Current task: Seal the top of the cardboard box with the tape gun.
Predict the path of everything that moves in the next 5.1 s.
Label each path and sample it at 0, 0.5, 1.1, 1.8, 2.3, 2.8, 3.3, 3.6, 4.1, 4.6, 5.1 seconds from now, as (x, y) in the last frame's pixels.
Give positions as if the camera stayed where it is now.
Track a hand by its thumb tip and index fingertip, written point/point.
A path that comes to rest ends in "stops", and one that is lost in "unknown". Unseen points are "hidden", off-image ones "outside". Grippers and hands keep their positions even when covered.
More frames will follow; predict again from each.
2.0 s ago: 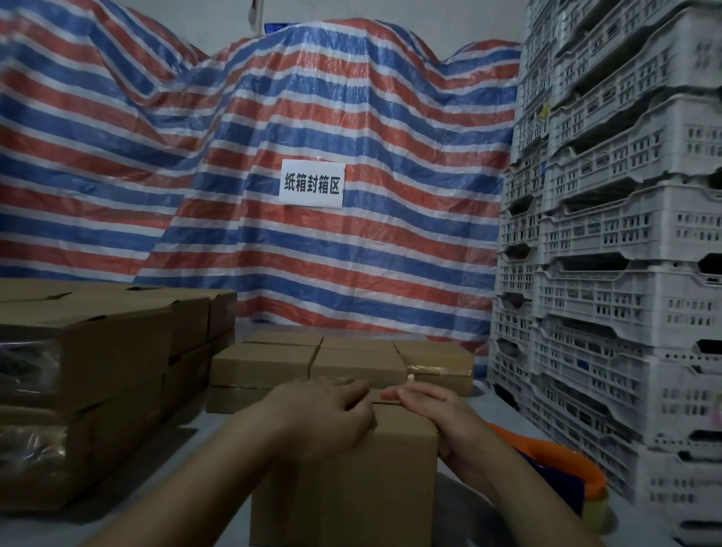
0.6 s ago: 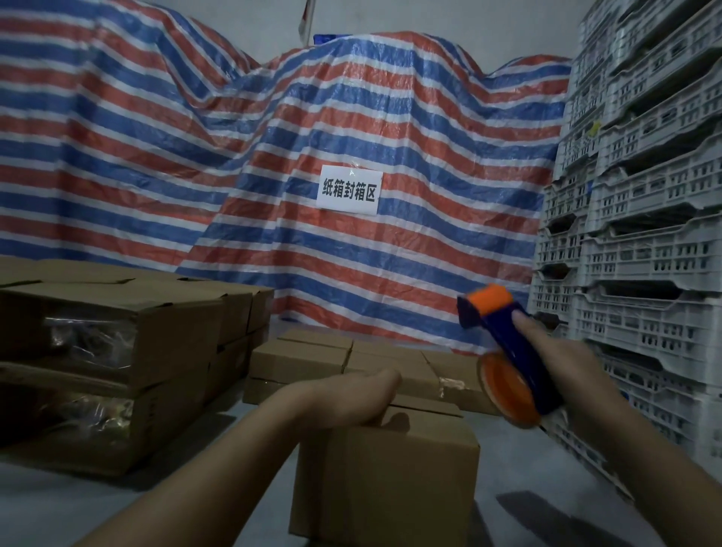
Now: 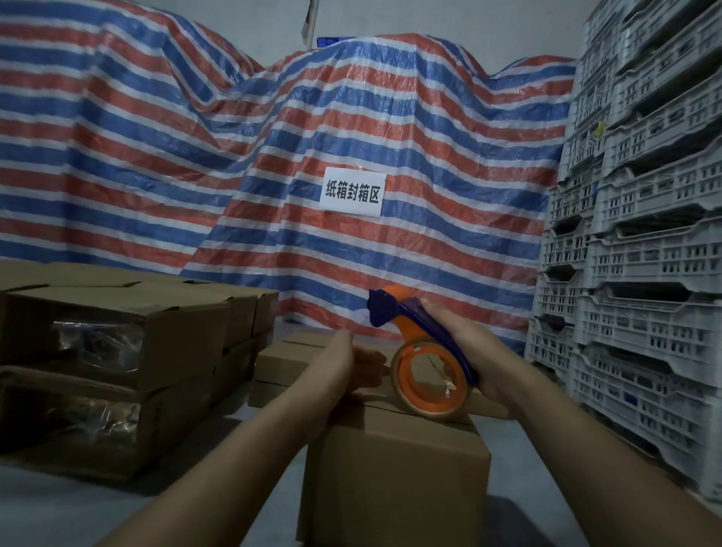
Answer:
brown cardboard box: (395, 471) (394, 470) (396, 473) (422, 487) stops
orange and blue tape gun: (423, 352) (414, 354) (407, 356) (443, 364) (457, 376) (436, 384) (425, 387) stops
left hand: (349, 331)/(383, 362) (352, 310)/(367, 340) (338, 336)/(346, 354) (337, 345)/(349, 355) (347, 335)/(349, 350) (324, 374)/(328, 393) (321, 397)/(327, 410) (319, 403)/(323, 417) (340, 414)/(337, 443) (375, 407)/(350, 376) (370, 407)/(354, 382)
right hand: (421, 299)/(409, 337) (408, 296)/(399, 337) (385, 298)/(392, 334) (409, 311)/(417, 335) (424, 320)/(433, 356) (392, 329)/(397, 359) (380, 337)/(398, 360) (382, 334)/(398, 362) (381, 336)/(398, 360) (381, 337)/(395, 361) (383, 337)/(402, 361)

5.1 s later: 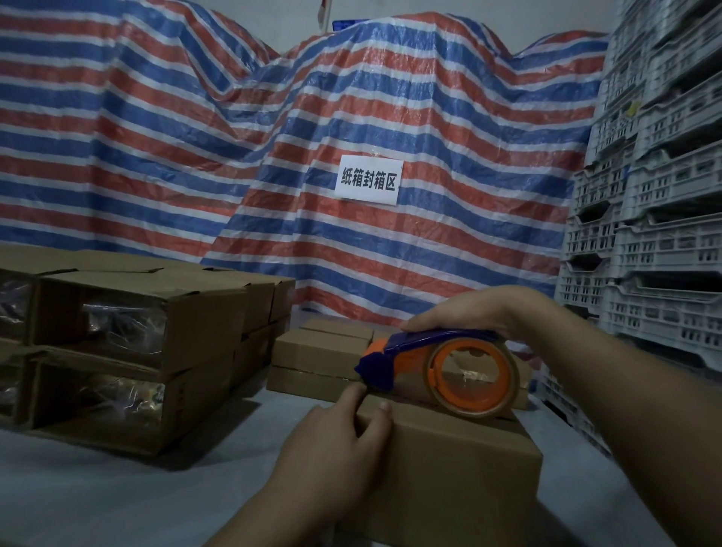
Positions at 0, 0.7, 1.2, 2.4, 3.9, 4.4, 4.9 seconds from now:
brown cardboard box: (438, 474) (444, 476) (444, 479) (399, 463) (393, 458) stops
orange and blue tape gun: (442, 370) (551, 392) (546, 395) (562, 436) (541, 429) (540, 463) (566, 477)
left hand: (387, 392)/(370, 367) (393, 396)/(380, 371) (490, 432)/(437, 385) (498, 457)/(469, 385) (505, 459)/(494, 403) (505, 459)/(491, 399) (507, 459)/(493, 387)
right hand: (399, 323)/(418, 348) (485, 350)/(520, 372) (482, 350)/(524, 372) (508, 370)/(544, 405) (525, 401)/(570, 425) (526, 437)/(565, 474) (502, 328)/(467, 331)

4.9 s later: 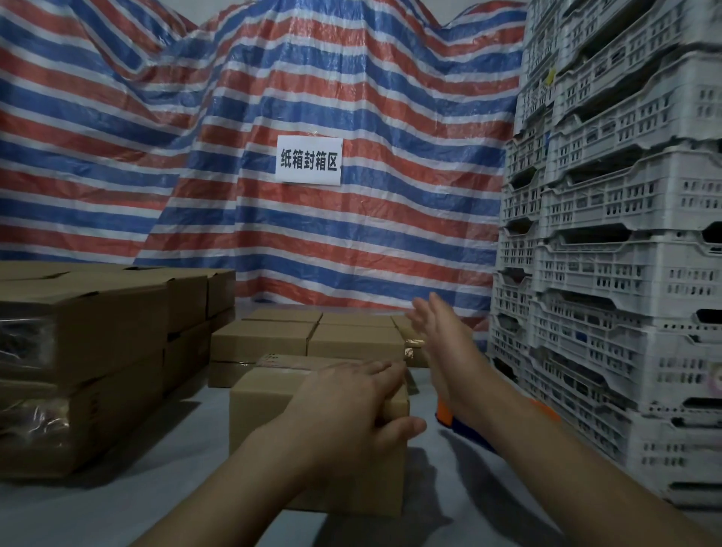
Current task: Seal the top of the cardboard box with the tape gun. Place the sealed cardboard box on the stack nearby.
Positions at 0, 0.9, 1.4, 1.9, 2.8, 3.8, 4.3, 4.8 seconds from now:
brown cardboard box: (318, 434) (320, 437) (318, 438) (320, 430) (461, 312) (438, 352) stops
left hand: (428, 416)/(418, 351) (291, 324)/(286, 292) (261, 398)/(269, 382) (262, 383)/(271, 384) (425, 279)/(410, 294) (422, 296)/(413, 323) (378, 267)/(353, 309) (208, 358)/(185, 410)
right hand: (425, 294)/(395, 301) (393, 354)/(369, 360) (406, 353)/(370, 374) (365, 409)/(392, 349) (479, 277)/(480, 300) (479, 297)/(479, 318) (401, 259)/(410, 279) (292, 354)/(305, 377)

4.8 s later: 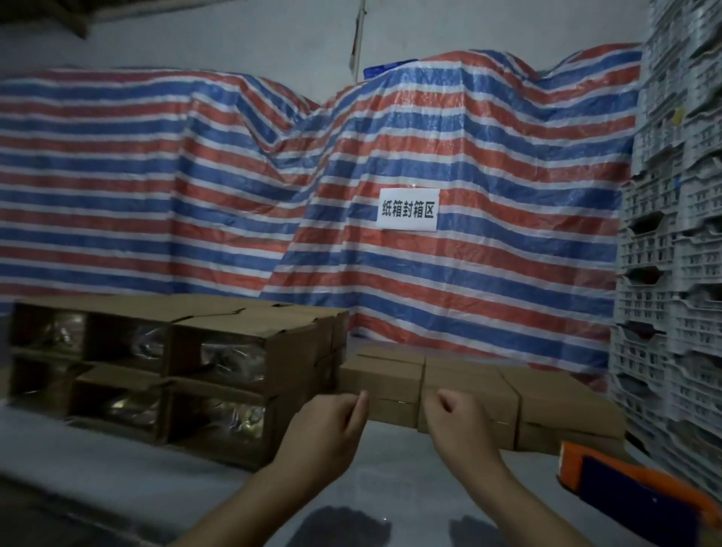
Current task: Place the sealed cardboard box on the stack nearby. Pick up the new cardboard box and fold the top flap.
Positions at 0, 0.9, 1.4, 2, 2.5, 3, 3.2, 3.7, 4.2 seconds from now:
brown cardboard box with bagged contents: (243, 352) (243, 352) (237, 347) (344, 327) (469, 415) (487, 460) stops
left hand: (369, 391)/(350, 430) (200, 302)/(213, 333) (194, 338)/(205, 302) (296, 264)/(306, 272) (415, 336)/(435, 351) (426, 372)/(443, 386) (419, 363)/(440, 384) (421, 382)/(444, 397) (433, 389)/(444, 401)
right hand: (427, 396)/(444, 418) (245, 325)/(283, 291) (267, 333)/(259, 325) (386, 282)/(384, 294) (502, 358)/(506, 361) (518, 393)/(527, 383) (533, 362)/(518, 380) (560, 387)/(524, 407) (521, 405)/(507, 388)

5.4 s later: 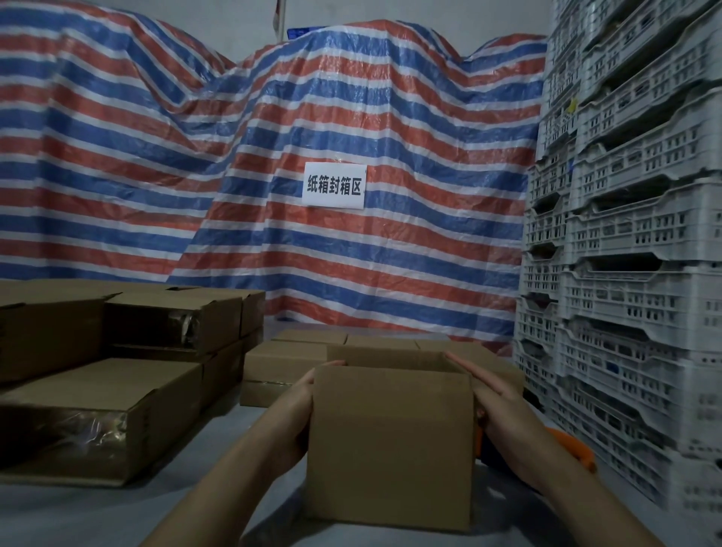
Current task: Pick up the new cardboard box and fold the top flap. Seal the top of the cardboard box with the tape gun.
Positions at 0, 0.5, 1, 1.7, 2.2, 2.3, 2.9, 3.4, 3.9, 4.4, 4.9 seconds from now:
orange and blue tape gun: (547, 451) (547, 451) (547, 451) (547, 451) (547, 451) (547, 451) (547, 451) (530, 459) (482, 349) (343, 367) (336, 367)
brown cardboard box with bagged contents: (390, 440) (392, 443) (391, 445) (390, 458) (392, 461) (392, 460) (392, 460) (390, 460) (393, 463) stops
left hand: (345, 363)/(352, 377) (341, 376)/(349, 376) (327, 355)/(348, 369) (339, 385)/(318, 335) (339, 379)/(350, 385) (343, 376)/(351, 384) (435, 420)/(413, 389) (435, 423)/(413, 386) (383, 335)/(392, 371) (314, 308)/(363, 353) (343, 328)/(348, 352)

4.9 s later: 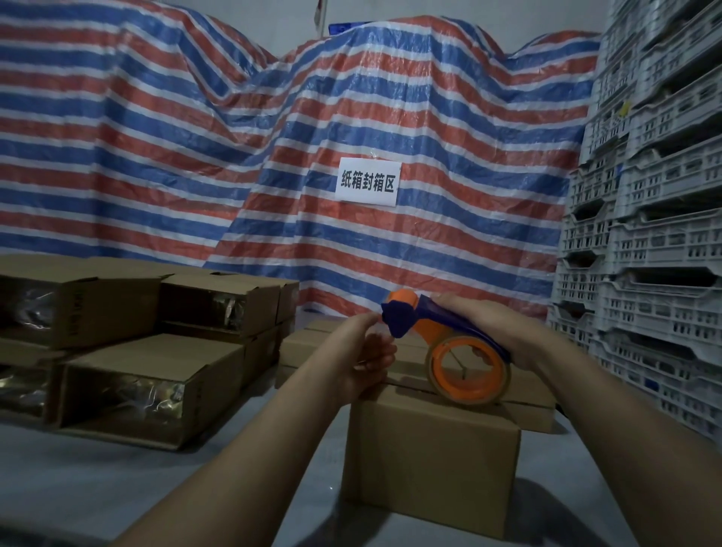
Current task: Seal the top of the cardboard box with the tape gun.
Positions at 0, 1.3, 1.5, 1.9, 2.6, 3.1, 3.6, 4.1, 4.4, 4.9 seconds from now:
orange and blue tape gun: (449, 347) (489, 369) (479, 371) (469, 372) (476, 373) (477, 370) (549, 382) (555, 382) (559, 389) (605, 410)
left hand: (386, 321)/(392, 344) (349, 342)/(346, 361) (344, 350)/(342, 372) (342, 358)/(340, 382) (342, 363)/(349, 385) (378, 365)/(369, 394) (381, 366)/(367, 393) (472, 381)/(450, 383) (484, 428)/(446, 398) (483, 430)/(447, 405)
right hand: (432, 290)/(431, 326) (439, 320)/(459, 348) (430, 325)/(452, 349) (430, 326)/(450, 349) (429, 332)/(444, 349) (430, 326)/(451, 351) (488, 343)/(514, 358) (481, 346)/(523, 362) (487, 345)/(531, 369) (533, 362)/(572, 387)

